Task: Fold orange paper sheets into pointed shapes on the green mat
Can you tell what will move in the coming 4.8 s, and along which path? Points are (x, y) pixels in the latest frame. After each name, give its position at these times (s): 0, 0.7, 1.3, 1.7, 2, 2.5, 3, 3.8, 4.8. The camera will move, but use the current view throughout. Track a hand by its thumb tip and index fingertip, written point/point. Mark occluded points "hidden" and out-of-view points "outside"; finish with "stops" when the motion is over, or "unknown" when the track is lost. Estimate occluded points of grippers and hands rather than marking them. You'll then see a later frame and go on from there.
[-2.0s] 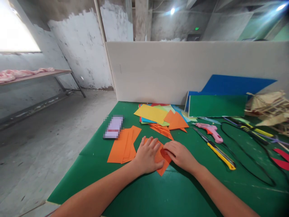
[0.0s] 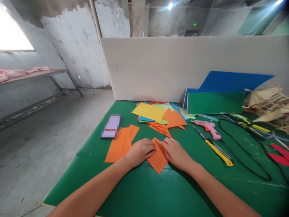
left hand: (156, 151)/(156, 153) (156, 151)/(157, 156) (156, 152)/(157, 156) (156, 152)/(156, 156) (154, 152)/(154, 156) (153, 151)/(153, 157) (153, 152)/(153, 156) (154, 152)/(154, 156) (148, 157)/(146, 147)

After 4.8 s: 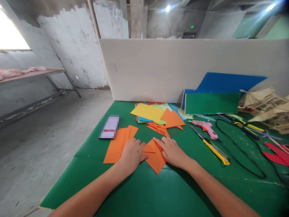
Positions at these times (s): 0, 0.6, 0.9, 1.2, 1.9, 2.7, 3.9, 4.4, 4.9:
left hand: (147, 157)/(145, 147) (144, 143)/(146, 137) (143, 142)/(144, 135) (144, 144)/(144, 136) (145, 143)/(147, 141) (147, 145)/(149, 148) (146, 147)/(148, 151) stops
right hand: (165, 150)/(154, 139) (165, 150)/(155, 143) (167, 150)/(155, 147) (166, 152)/(155, 151) (162, 152)/(150, 147) (161, 150)/(154, 142) stops

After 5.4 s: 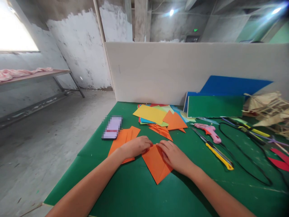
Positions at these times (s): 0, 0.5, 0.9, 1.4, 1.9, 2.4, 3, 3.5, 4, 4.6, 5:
folded orange paper sheet: (157, 162) (157, 162) (157, 162) (157, 162) (157, 162) (157, 162) (158, 163) (158, 163) (158, 163) (159, 164) (157, 150)
left hand: (147, 148)/(149, 153) (147, 148)/(157, 148) (147, 147)/(155, 149) (148, 148)/(154, 151) (142, 149)/(141, 155) (145, 142)/(142, 145) (155, 156)/(152, 152) (156, 170)/(154, 158) (156, 174)/(151, 156) (156, 173)/(153, 159) (152, 153)/(150, 146)
right hand: (162, 152)/(155, 146) (164, 151)/(158, 142) (163, 151)/(157, 146) (163, 151)/(158, 146) (165, 152)/(156, 144) (164, 151)/(156, 145) (164, 151)/(156, 145) (163, 152)/(155, 148) (164, 151)/(158, 143) (165, 150)/(162, 143) (167, 145)/(165, 138)

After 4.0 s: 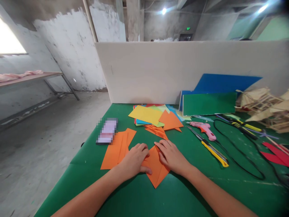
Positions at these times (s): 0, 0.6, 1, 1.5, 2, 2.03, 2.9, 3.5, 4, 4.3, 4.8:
folded orange paper sheet: (155, 166) (156, 167) (154, 152) (155, 154) (155, 155) (155, 155) (152, 149) (148, 152) (151, 174) (149, 174) (145, 169)
left hand: (153, 177)/(148, 159) (153, 176)/(149, 162) (149, 155)/(147, 148) (151, 155)/(148, 148) (149, 156)/(146, 151) (149, 156)/(146, 150) (148, 147)/(148, 145) (143, 139)/(138, 136) (158, 152)/(155, 153) (158, 154)/(154, 155) (156, 158)/(150, 159)
right hand: (161, 152)/(154, 144) (161, 151)/(158, 144) (163, 147)/(161, 139) (162, 151)/(163, 147) (162, 151)/(162, 148) (162, 152)/(162, 148) (165, 147)/(162, 144) (161, 160)/(157, 154) (160, 150)/(156, 148) (159, 154)/(158, 156) (161, 154)/(163, 156)

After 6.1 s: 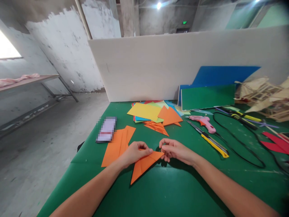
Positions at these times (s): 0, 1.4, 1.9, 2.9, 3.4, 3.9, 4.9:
folded orange paper sheet: (144, 164) (149, 166) (144, 169) (143, 168) (144, 171) (144, 166) (153, 146)
left hand: (155, 152)/(148, 153) (156, 153)/(151, 157) (157, 156)/(151, 159) (155, 151)/(152, 157) (157, 155)/(158, 155) (157, 152)/(156, 153) (149, 146)/(148, 145)
right hand: (161, 147)/(161, 148) (163, 149)/(162, 149) (163, 152)/(163, 153) (162, 152)/(161, 147) (163, 154)/(164, 152) (166, 138)/(162, 145) (163, 146)/(163, 145)

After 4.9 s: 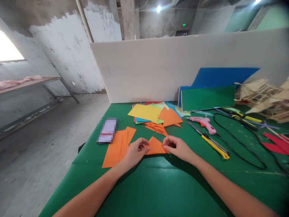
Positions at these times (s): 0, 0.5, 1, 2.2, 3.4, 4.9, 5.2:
folded orange paper sheet: (154, 147) (154, 150) (154, 150) (156, 155) stops
left hand: (150, 147)/(148, 146) (150, 151)/(152, 154) (156, 154)/(152, 155) (152, 157)/(153, 144) (150, 155)/(151, 159) (154, 159)/(155, 164) (154, 160)/(154, 165)
right hand: (163, 147)/(164, 146) (162, 151)/(163, 153) (157, 155)/(160, 156) (161, 154)/(158, 148) (165, 156)/(163, 159) (163, 156)/(165, 161) (164, 156)/(166, 161)

